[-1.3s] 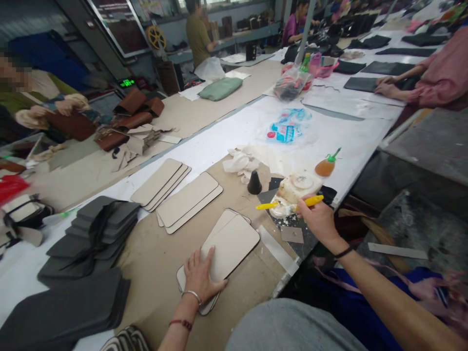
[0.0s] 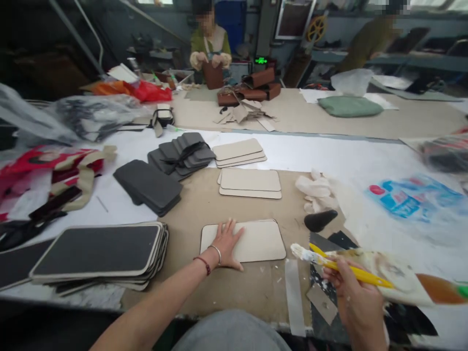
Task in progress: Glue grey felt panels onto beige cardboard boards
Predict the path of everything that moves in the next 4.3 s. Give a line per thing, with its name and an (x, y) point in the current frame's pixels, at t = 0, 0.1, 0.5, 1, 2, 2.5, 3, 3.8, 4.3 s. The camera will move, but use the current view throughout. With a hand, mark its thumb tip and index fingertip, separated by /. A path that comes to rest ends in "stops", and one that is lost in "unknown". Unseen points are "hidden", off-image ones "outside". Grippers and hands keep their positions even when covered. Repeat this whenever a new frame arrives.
yellow-handled glue brush: (342, 267) (312, 252) (234, 235) (233, 235) (212, 232) (278, 230) (223, 253) (244, 259) (226, 243)
left hand: (241, 272)/(244, 229) (234, 270)/(234, 238) (205, 270)/(211, 261) (199, 266)/(211, 261) (199, 264)/(207, 260) (198, 264)/(205, 259) (198, 264)/(204, 259) (195, 264)/(200, 261) (196, 263)/(201, 261)
right hand: (337, 258)/(336, 258) (309, 246)/(308, 245) (232, 231)/(234, 232) (230, 231)/(236, 233) (208, 228)/(215, 230) (274, 226)/(279, 231) (222, 252)/(224, 252) (241, 255)/(246, 257) (224, 241)/(228, 242)

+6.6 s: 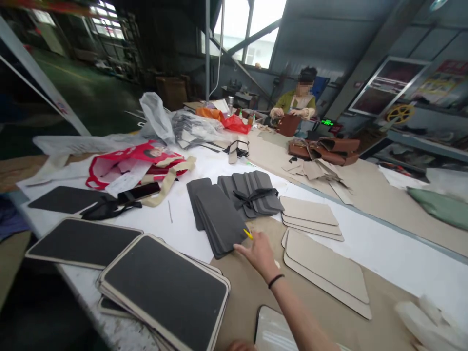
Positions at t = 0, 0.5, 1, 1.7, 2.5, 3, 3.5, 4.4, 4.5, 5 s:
yellow-handled glue brush: (260, 248) (250, 242) (300, 288) outside outside outside outside outside outside outside
beige cardboard board: (289, 333) (289, 333) (289, 333) (289, 333) (289, 333) (289, 333) (289, 333) (289, 333) (289, 333) outside
grey felt panel: (222, 214) (220, 211) (238, 240) outside outside outside outside outside outside outside
right hand: (240, 245)/(251, 236) (234, 238)/(238, 236) (286, 282)/(276, 271) outside outside outside outside outside outside outside

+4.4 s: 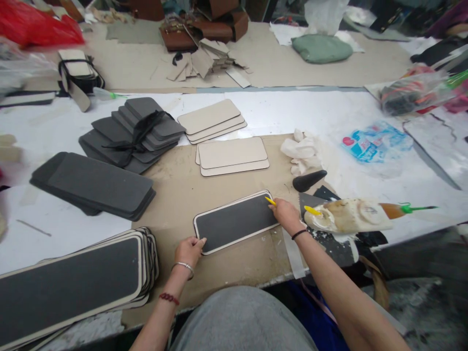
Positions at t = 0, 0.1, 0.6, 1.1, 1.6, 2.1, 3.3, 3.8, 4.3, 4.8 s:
yellow-handled glue brush: (281, 210) (282, 210) (290, 213) (287, 214) (288, 218) (287, 208) hidden (256, 163) (268, 176) (270, 176)
beige cardboard board: (236, 222) (236, 222) (238, 222) (234, 225) (234, 226) (232, 218) (152, 240) (210, 187) (227, 192) (228, 185)
grey felt panel: (236, 222) (236, 222) (238, 222) (234, 225) (234, 226) (232, 218) (130, 252) (209, 188) (227, 192) (228, 185)
small stack of beige cardboard boards: hidden hidden hidden hidden (243, 200) (243, 200) (234, 225) (235, 223) (238, 233) (240, 231)
left hand: (205, 239)/(201, 250) (205, 238)/(201, 250) (202, 239)/(199, 238) (195, 235)/(193, 238) (194, 234)/(189, 238) (193, 228)/(188, 233) (249, 245)/(244, 225) (247, 246)/(236, 210) (250, 260)/(240, 220) (246, 227)/(235, 206)
right hand: (271, 207)/(273, 207) (271, 207)/(275, 207) (279, 210)/(280, 212) (274, 210)/(277, 216) (272, 215)/(279, 221) (269, 205)/(277, 212) (183, 226)/(235, 223) (240, 167)/(248, 171) (259, 179)/(263, 182) (260, 178)/(263, 183)

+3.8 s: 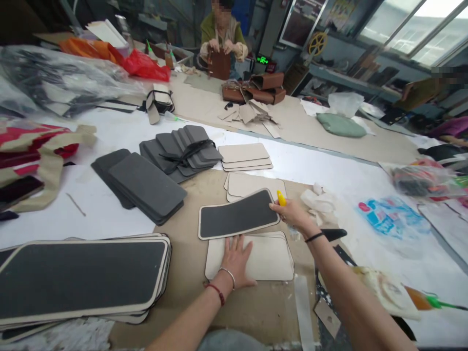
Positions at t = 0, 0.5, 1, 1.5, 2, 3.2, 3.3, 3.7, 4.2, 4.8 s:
yellow-handled glue brush: (285, 205) (287, 218) (289, 219) (287, 222) (306, 248) (292, 270) (292, 274) (312, 284) (281, 285) (243, 273)
beige cardboard board: (239, 214) (246, 222) (248, 216) (247, 223) stops
grey felt panel: (239, 214) (246, 222) (248, 216) (247, 223) (244, 225) stops
small stack of beige cardboard boards: (249, 257) (251, 269) (253, 268) (250, 289) (242, 291) (242, 281) stops
left hand: (258, 288)/(252, 243) (258, 307)/(253, 256) (260, 266)/(251, 239) (250, 296)/(250, 260) (244, 291)/(242, 262) unknown
right hand: (270, 204)/(276, 210) (278, 219)/(282, 224) (279, 219)/(281, 224) (278, 221)/(280, 225) (293, 238)/(293, 245) (287, 276)/(290, 272) (287, 282)/(293, 279) (306, 276)/(301, 285) (281, 276)/(275, 283) (244, 268)/(244, 268)

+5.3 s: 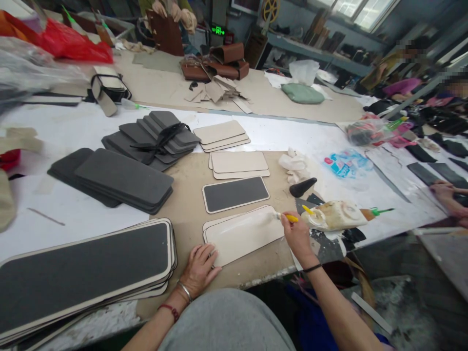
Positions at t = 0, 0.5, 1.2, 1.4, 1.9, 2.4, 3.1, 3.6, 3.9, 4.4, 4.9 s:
yellow-handled glue brush: (285, 216) (245, 245) (287, 224) (270, 240) (351, 223) (352, 224) (347, 241) (268, 250) (245, 254) (300, 236) (282, 228)
right hand: (283, 216)/(282, 217) (247, 243)/(245, 243) (285, 222)/(285, 223) (269, 240)/(268, 239) (346, 216)/(344, 221) (349, 218)/(347, 223) (349, 238)/(346, 240) (269, 245)/(265, 248) (247, 249)/(247, 250) (298, 233)/(299, 234) (278, 228)/(277, 228)

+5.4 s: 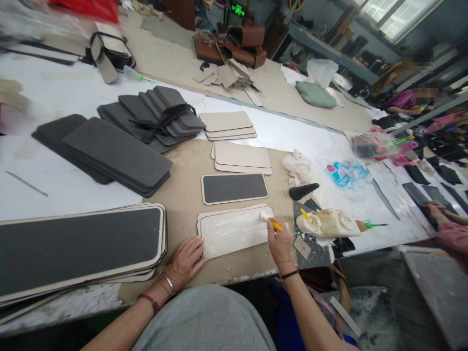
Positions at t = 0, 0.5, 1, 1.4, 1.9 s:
yellow-handled glue brush: (272, 222) (236, 233) (255, 230) (267, 242) (283, 243)
right hand: (270, 222)/(268, 221) (234, 230)/(233, 231) (252, 225)/(254, 227) (264, 240)/(264, 241) (278, 242)/(278, 241)

